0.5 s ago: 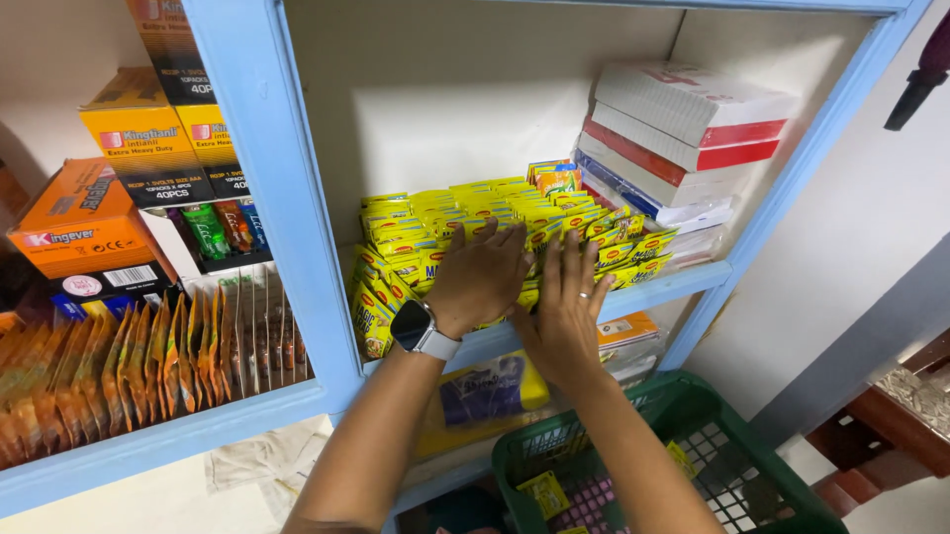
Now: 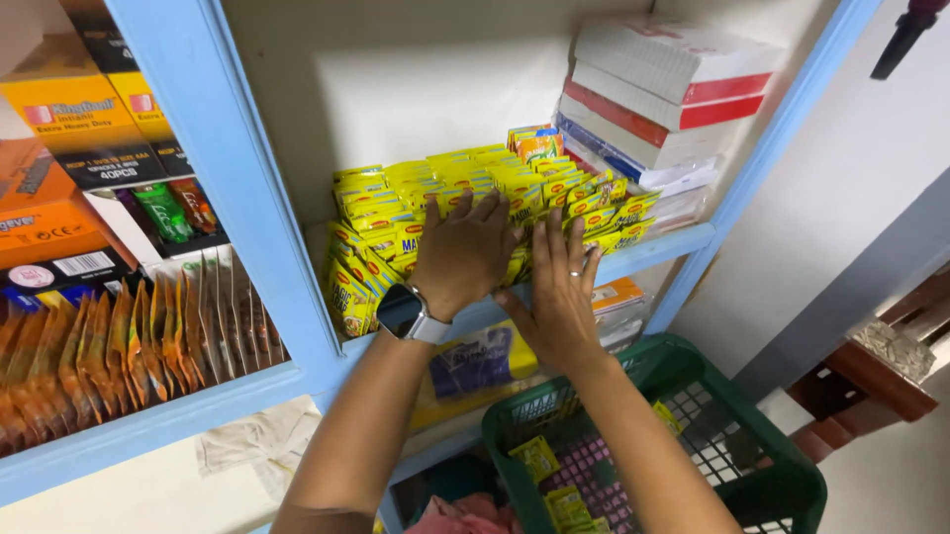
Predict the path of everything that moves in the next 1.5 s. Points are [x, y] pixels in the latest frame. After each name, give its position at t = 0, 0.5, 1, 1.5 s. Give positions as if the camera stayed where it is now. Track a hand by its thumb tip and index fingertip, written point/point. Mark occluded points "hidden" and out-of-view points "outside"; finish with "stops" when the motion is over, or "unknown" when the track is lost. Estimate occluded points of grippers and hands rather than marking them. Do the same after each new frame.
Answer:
small yellow seasoning sachet: [567, 507] [567, 507] [587, 488] [601, 474]
left hand: [515, 237]/[501, 201] [579, 440]/[588, 421] [587, 511]/[582, 505] [590, 502]/[599, 472]
right hand: [499, 296]/[545, 227] [575, 462]/[600, 412] outside/[580, 516] [602, 503]/[604, 487]

